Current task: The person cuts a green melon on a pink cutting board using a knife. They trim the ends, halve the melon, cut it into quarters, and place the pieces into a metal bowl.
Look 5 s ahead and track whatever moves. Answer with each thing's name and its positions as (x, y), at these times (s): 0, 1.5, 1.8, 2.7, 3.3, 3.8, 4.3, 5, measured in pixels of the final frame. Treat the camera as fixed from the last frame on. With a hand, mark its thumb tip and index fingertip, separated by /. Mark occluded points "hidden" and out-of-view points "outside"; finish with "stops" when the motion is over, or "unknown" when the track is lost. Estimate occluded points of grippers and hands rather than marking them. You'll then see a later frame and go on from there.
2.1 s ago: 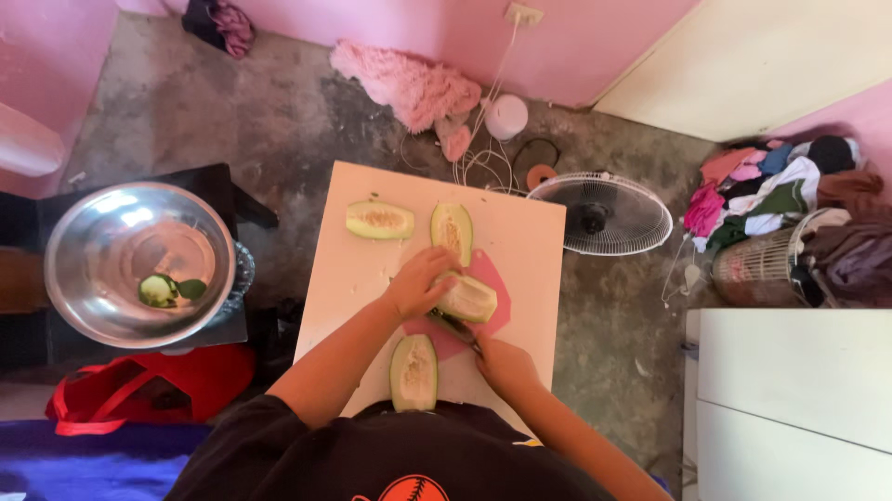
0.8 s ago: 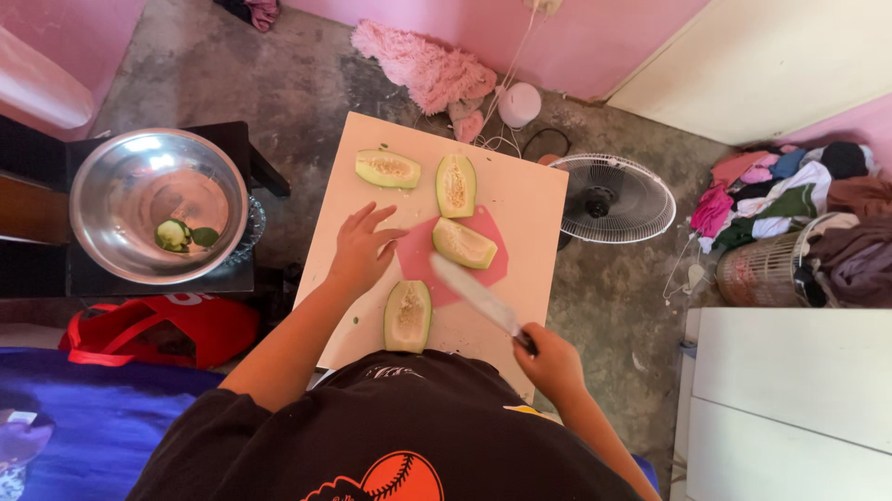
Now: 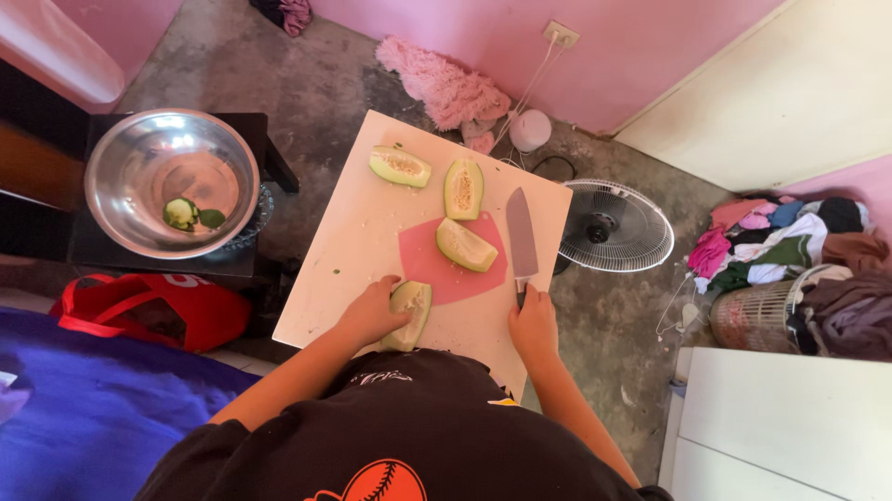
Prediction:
kitchen knife with black handle: (523, 253) (534, 273) stops
pale green melon quarter: (407, 315) (423, 255) (430, 248) (429, 238) (501, 265) (487, 282) (439, 285) (384, 294)
large metal bowl: (171, 184) (171, 184) (171, 184) (180, 162) (226, 185) (365, 274) (382, 302) (382, 302)
left hand: (409, 316)/(395, 277) (385, 255)/(376, 249) (272, 219)/(261, 211) (206, 226)/(195, 234) (200, 292)/(190, 278) (304, 354)/(302, 338) (280, 333)/(262, 332) (349, 244)/(402, 248)
right hand: (517, 306)/(529, 284) (445, 275)/(454, 249) (448, 274)/(460, 251) (446, 264)/(461, 244) (523, 287)/(534, 262) (508, 299)/(514, 265) (457, 280)/(460, 250) (435, 291)/(421, 259)

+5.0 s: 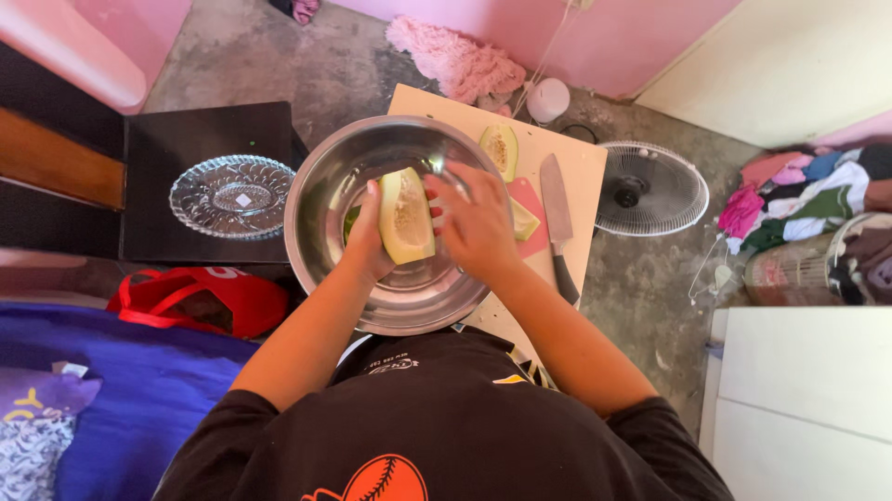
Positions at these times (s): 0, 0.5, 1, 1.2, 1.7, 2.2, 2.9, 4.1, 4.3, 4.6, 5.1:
pale green melon quarter: (406, 216) (412, 220) (413, 220) (415, 221) (418, 219) (400, 219) (402, 248) (404, 256) (403, 258) (394, 244) (395, 246)
left hand: (368, 182)/(419, 184) (393, 185)/(416, 176) (400, 189)/(411, 187) (406, 196)/(409, 188) (418, 204)/(417, 185) (383, 181)/(415, 192) (402, 202)/(425, 221) (404, 211)/(420, 228) (403, 214)/(420, 233) (383, 203)/(412, 221) (390, 204)/(415, 221)
right hand: (455, 215)/(438, 180) (458, 232)/(435, 200) (434, 257)/(411, 228) (441, 232)/(429, 211) (426, 219)/(427, 215) (434, 226)/(434, 222) (410, 238)/(410, 200) (412, 242)/(410, 212) (418, 243)/(409, 214) (431, 220)/(431, 211) (410, 234)/(407, 224)

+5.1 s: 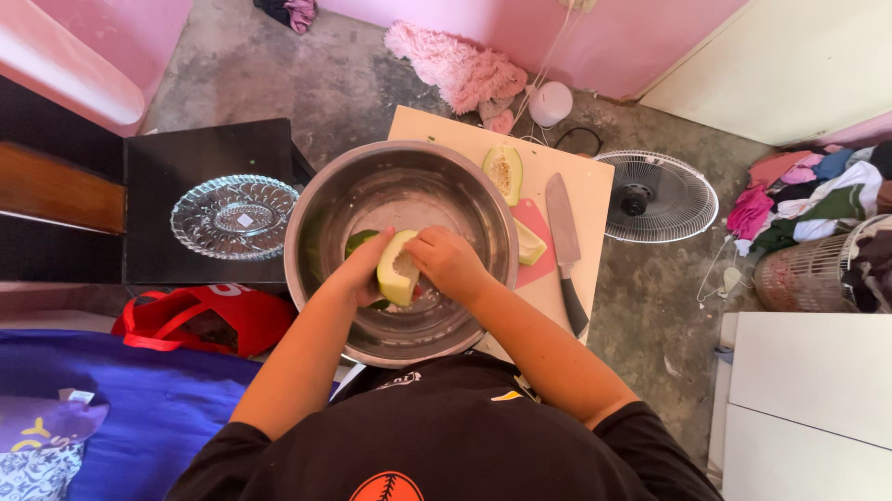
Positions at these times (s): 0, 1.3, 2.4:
kitchen knife with black handle: (566, 250) (568, 253) (468, 257)
pale green melon quarter: (397, 267) (386, 236) (374, 239)
left hand: (391, 225)/(416, 241) (359, 205)/(406, 204) (360, 201)/(397, 211)
right hand: (412, 257)/(408, 248) (573, 304)/(587, 305) (525, 301)/(511, 267)

